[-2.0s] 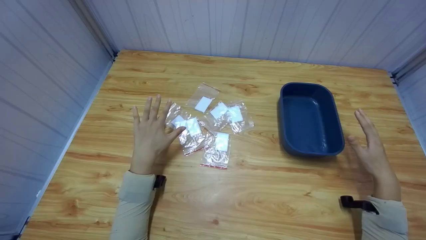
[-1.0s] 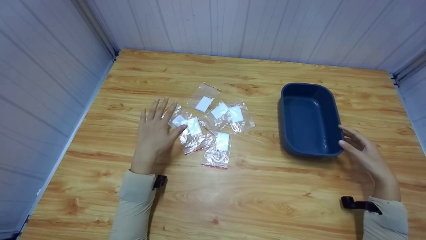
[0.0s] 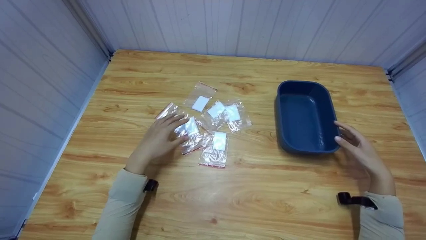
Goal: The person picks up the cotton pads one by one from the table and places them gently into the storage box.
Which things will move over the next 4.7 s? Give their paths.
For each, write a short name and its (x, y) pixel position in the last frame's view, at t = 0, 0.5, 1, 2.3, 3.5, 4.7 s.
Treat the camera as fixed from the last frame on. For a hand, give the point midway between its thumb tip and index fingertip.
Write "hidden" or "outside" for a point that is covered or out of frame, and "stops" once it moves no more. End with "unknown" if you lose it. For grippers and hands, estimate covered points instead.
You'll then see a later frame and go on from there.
cotton pad in clear zip bag: (192, 135) (192, 135) (193, 135) (193, 129) (202, 124) (233, 122)
left hand: (186, 128) (187, 140) (189, 142) (189, 135) (198, 117) (231, 114)

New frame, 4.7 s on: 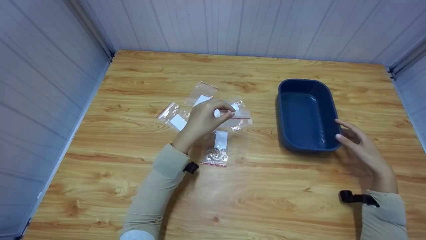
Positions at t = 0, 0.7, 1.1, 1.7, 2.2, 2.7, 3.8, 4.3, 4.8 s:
cotton pad in clear zip bag: (234, 120) (255, 120) (271, 121) (296, 123) (312, 127) (316, 129) (298, 129) stops
left hand: (232, 112) (253, 113) (266, 114) (292, 117) (306, 122) (312, 123) (309, 121) (302, 125) (286, 128)

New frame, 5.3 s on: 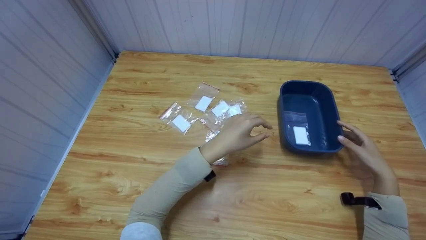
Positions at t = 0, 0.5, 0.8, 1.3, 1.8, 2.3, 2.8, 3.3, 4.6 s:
cotton pad in clear zip bag: (214, 138) (214, 138) (214, 138) (214, 138) (214, 138) (218, 149) (219, 147) (221, 145) (231, 143)
left hand: (268, 130) (250, 139) (237, 141) (225, 148) (213, 153) (210, 154) (211, 152) (213, 147) (221, 143)

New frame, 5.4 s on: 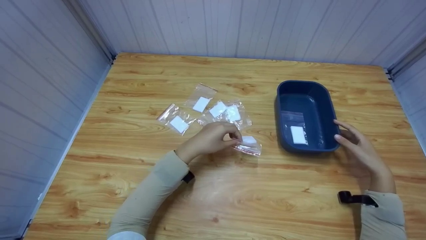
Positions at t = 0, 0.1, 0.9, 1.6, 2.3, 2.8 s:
cotton pad in clear zip bag: (248, 145) (252, 143) (277, 135) (302, 133) (317, 135) (318, 137)
left hand: (238, 142) (242, 139) (266, 132) (289, 130) (306, 129) (309, 129)

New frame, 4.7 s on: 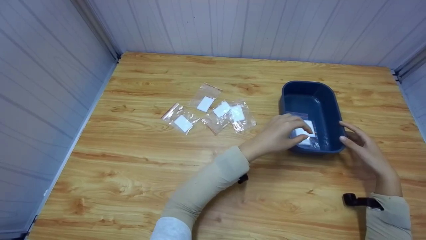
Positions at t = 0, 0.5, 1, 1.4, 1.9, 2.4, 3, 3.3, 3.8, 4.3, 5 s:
left hand: (307, 134) (288, 128) (264, 123) (247, 122) (231, 120) (222, 122) (216, 120) (217, 121) stops

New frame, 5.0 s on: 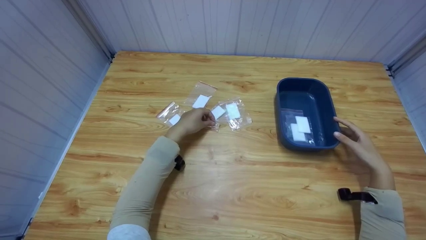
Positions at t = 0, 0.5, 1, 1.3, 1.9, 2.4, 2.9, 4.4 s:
cotton pad in clear zip bag: (216, 116) (220, 113) (225, 114) (231, 115) (248, 118) (265, 117) (281, 115) (314, 127)
left hand: (212, 122) (216, 115) (223, 111) (230, 110) (247, 112) (258, 111) (271, 109) (306, 122)

